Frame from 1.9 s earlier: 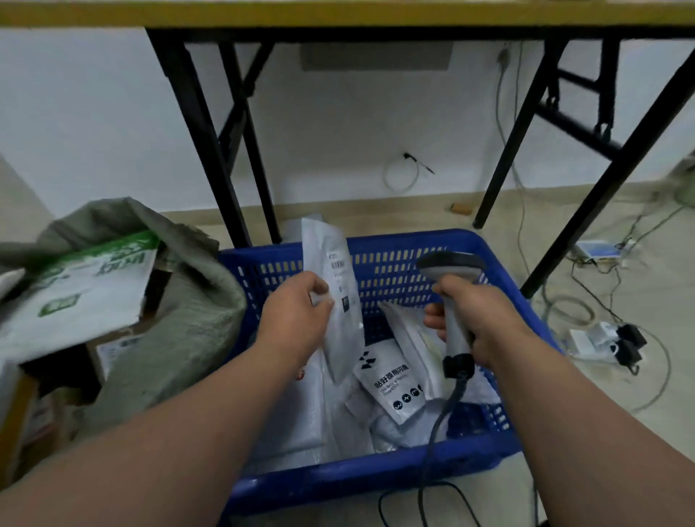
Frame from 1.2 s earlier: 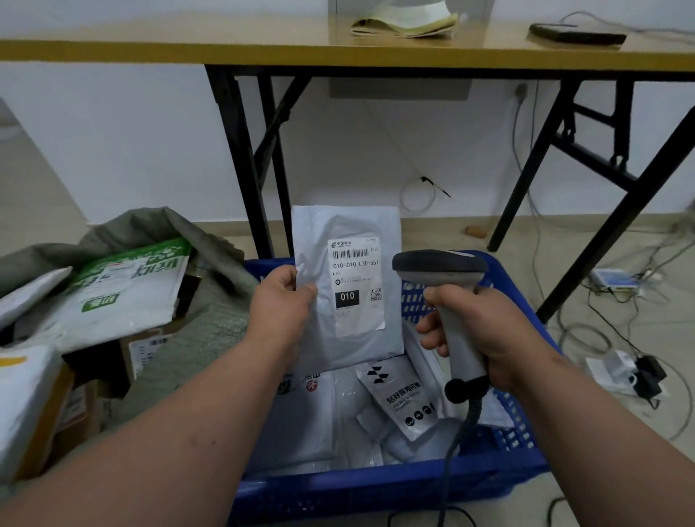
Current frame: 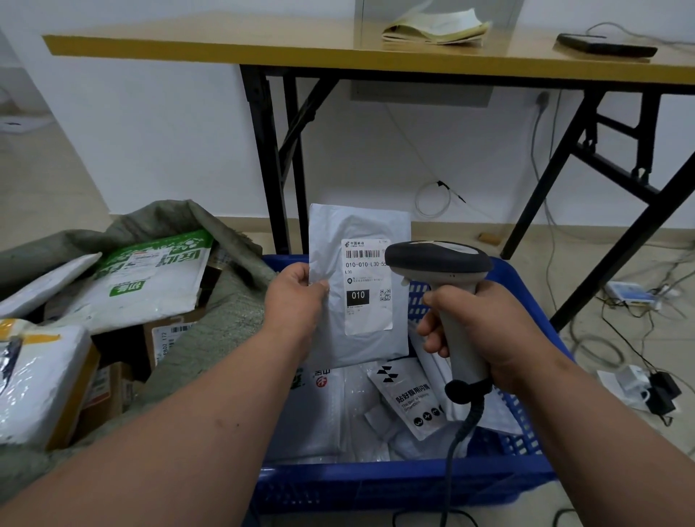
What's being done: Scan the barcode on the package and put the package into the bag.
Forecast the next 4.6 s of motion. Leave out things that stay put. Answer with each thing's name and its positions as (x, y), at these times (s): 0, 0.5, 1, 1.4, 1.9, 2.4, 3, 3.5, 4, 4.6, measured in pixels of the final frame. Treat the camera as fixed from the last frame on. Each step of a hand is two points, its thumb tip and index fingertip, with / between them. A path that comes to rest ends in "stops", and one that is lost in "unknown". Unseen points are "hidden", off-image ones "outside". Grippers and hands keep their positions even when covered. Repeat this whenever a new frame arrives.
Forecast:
grey handheld barcode scanner: (450, 301) (400, 287) (309, 297) (385, 301) (484, 313) (491, 327) (520, 332) (546, 319) (536, 317) (470, 304)
pale blue-grey mailer with 010 label: (359, 284) (302, 270) (161, 295) (131, 300) stops
white padded envelope with yellow tape: (483, 402) (483, 402) (483, 402) (483, 402) (483, 402) (483, 402) (496, 349) (498, 335) (405, 255) (337, 261)
left hand: (326, 282)/(331, 275) (235, 263)/(224, 248) (97, 290)/(41, 258) (268, 288)/(261, 252) (385, 332)/(376, 327) (461, 370)/(426, 367) (477, 376)/(440, 376) (453, 354)/(445, 356) (369, 295)/(362, 282) (305, 283)/(296, 270)
right hand: (427, 298)/(419, 307) (376, 276)/(375, 284) (283, 293)/(284, 300) (358, 290)/(362, 298) (462, 296)/(466, 307) (472, 314)/(476, 325) (499, 317)/(502, 330) (523, 304)/(523, 314) (507, 306)/(498, 317) (465, 334)/(483, 333)

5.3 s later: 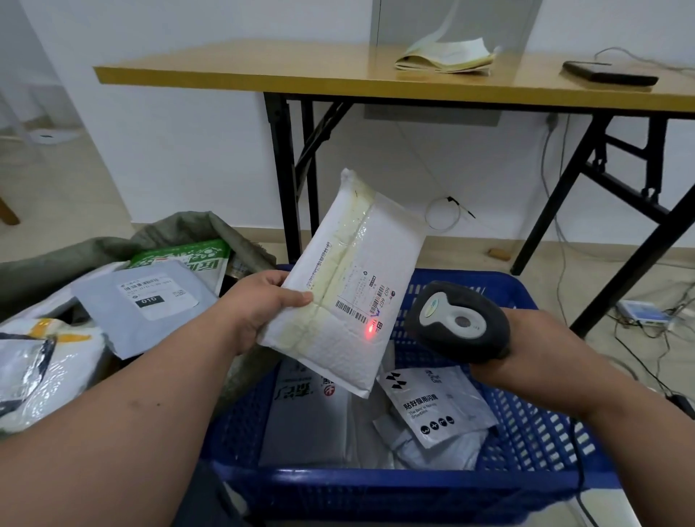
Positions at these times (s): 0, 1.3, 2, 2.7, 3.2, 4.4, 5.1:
grey handheld barcode scanner: (467, 331) (318, 317) (341, 313) (472, 338) (481, 347) (523, 323) (524, 316)
white padded envelope with yellow tape: (347, 285) (178, 301) (156, 311) stops
white SmartDevil bubble mailer: (437, 404) (437, 404) (437, 404) (437, 404) (432, 399) (385, 276) (386, 278)
left hand: (313, 299)/(309, 288) (127, 307)/(116, 295) (236, 311)/(234, 265) (395, 369)/(383, 353) (399, 407)/(422, 394) (327, 274)/(332, 264) (324, 275)/(326, 264)
right hand: (467, 367)/(481, 358) (309, 340)/(316, 337) (324, 323)/(330, 327) (451, 326)/(455, 330) (459, 334)/(463, 344) (496, 314)/(493, 319) (497, 308)/(492, 315)

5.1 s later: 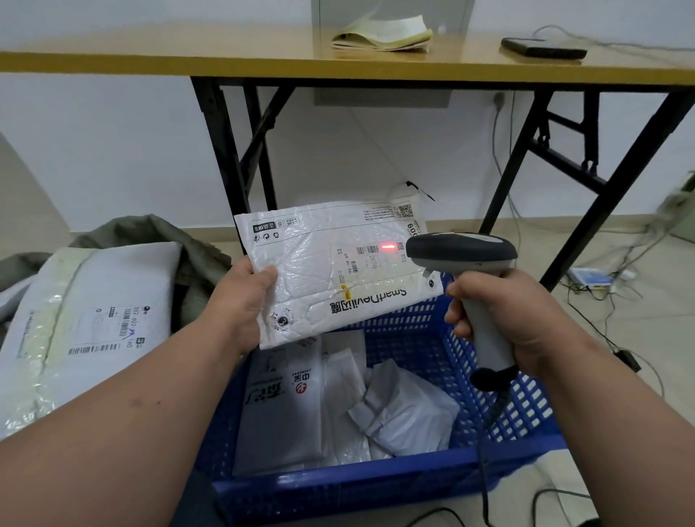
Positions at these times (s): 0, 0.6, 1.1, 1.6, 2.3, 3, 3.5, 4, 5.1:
grey handheld barcode scanner: (474, 296) (464, 291) (336, 291) (213, 299) (208, 276) (75, 209) (58, 151) (157, 187) (411, 291)
white SmartDevil bubble mailer: (339, 269) (333, 269) (112, 242) (41, 323) (72, 342) stops
green woven sack: (114, 321) (114, 321) (114, 321) (114, 321) (156, 389) (121, 392) (90, 358) (119, 372) (105, 339)
left hand: (276, 272)/(277, 259) (266, 269)/(270, 255) (7, 301)/(11, 288) outside outside unknown
right hand: (447, 290)/(444, 297) (440, 285)/(437, 287) (308, 288)/(313, 290) (181, 299)/(191, 306) (182, 281)/(205, 280) (49, 207)/(58, 208) (21, 153)/(45, 150) (129, 180)/(146, 175) (386, 285)/(398, 288)

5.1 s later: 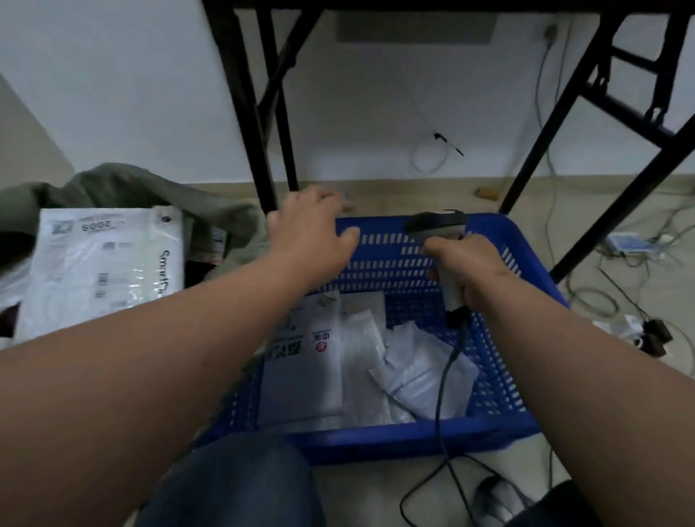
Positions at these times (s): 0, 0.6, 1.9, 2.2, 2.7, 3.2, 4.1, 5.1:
grey handheld barcode scanner: (445, 255) (460, 289) (506, 281) (487, 278) (496, 238) (528, 246) (523, 253) (347, 263)
crumpled white poly mailer: (424, 372) (424, 372) (411, 304) (387, 273) (387, 272) (385, 245) (368, 228) (80, 233)
left hand: (356, 223)/(347, 198) (385, 363)/(373, 340) (362, 264)/(372, 264) (351, 244)/(360, 241) (346, 291)/(351, 281) (320, 260)/(316, 258) (290, 248)/(289, 244) (18, 283)/(13, 279)
right hand: (419, 248)/(430, 251) (442, 278)/(447, 281) (479, 265)/(476, 277) (460, 259)/(454, 282) (472, 238)/(468, 236) (502, 238)/(500, 240) (489, 234)/(483, 252) (312, 252)/(311, 267)

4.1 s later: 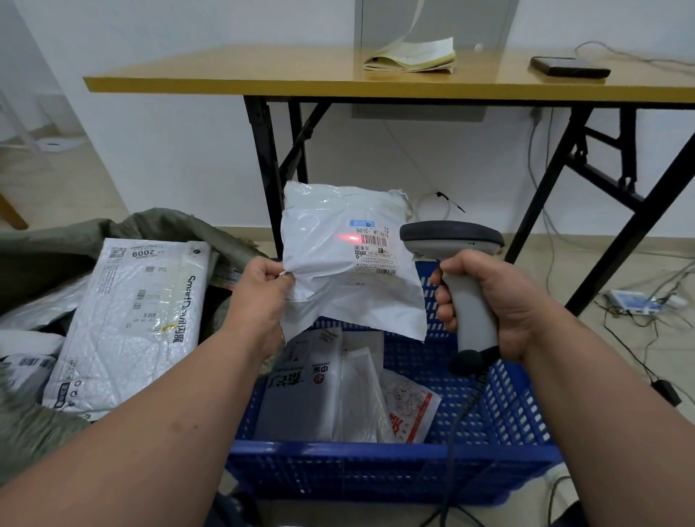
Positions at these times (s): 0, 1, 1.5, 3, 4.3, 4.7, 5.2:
grey handheld barcode scanner: (460, 283) (328, 286) (192, 257) (385, 294) (407, 328) (420, 323) (415, 334)
crumpled white poly mailer: (347, 261) (179, 249) (43, 261) (35, 296) stops
white bubble mailer with green lettering and red logo: (301, 386) (301, 386) (301, 386) (301, 386) (309, 385) (354, 380) (354, 392)
left hand: (289, 275)/(287, 271) (89, 285)/(86, 282) outside (317, 295)/(309, 286) (337, 400)/(334, 395) (388, 392)/(383, 381) (343, 392)/(308, 396)
right hand: (435, 267)/(431, 281) (302, 276)/(301, 288) (166, 253)/(169, 261) (361, 280)/(365, 290) (393, 320)/(395, 327) (406, 313)/(408, 320) (400, 325)/(403, 333)

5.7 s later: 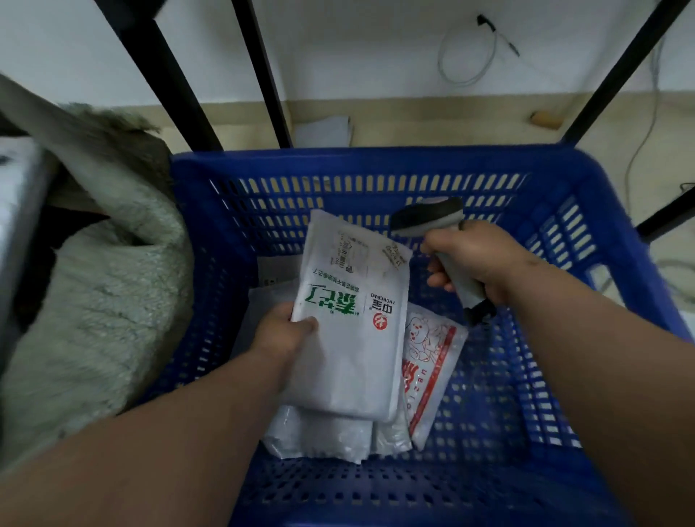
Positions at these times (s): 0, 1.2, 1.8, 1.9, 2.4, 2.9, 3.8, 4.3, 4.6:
grey handheld barcode scanner: (445, 250) (630, 284) (486, 261) (478, 234) (76, 311) (15, 251) outside (18, 207) (271, 255)
white bubble mailer with green lettering and red logo: (350, 315) (220, 364) (134, 371) (109, 367) outside outside outside outside outside
green woven sack: (87, 277) (87, 277) (87, 277) (87, 277) (87, 277) (87, 277) outside outside outside
left hand: (314, 321)/(316, 315) (155, 290)/(177, 277) (76, 295)/(108, 258) (44, 293)/(82, 262) outside outside outside outside (18, 289)/(12, 202)
right hand: (420, 246)/(423, 251) (530, 347)/(587, 397) (390, 318)/(415, 329) (380, 288)/(413, 305) outside/(27, 308) outside/(1, 236) outside outside (200, 240)/(243, 240)

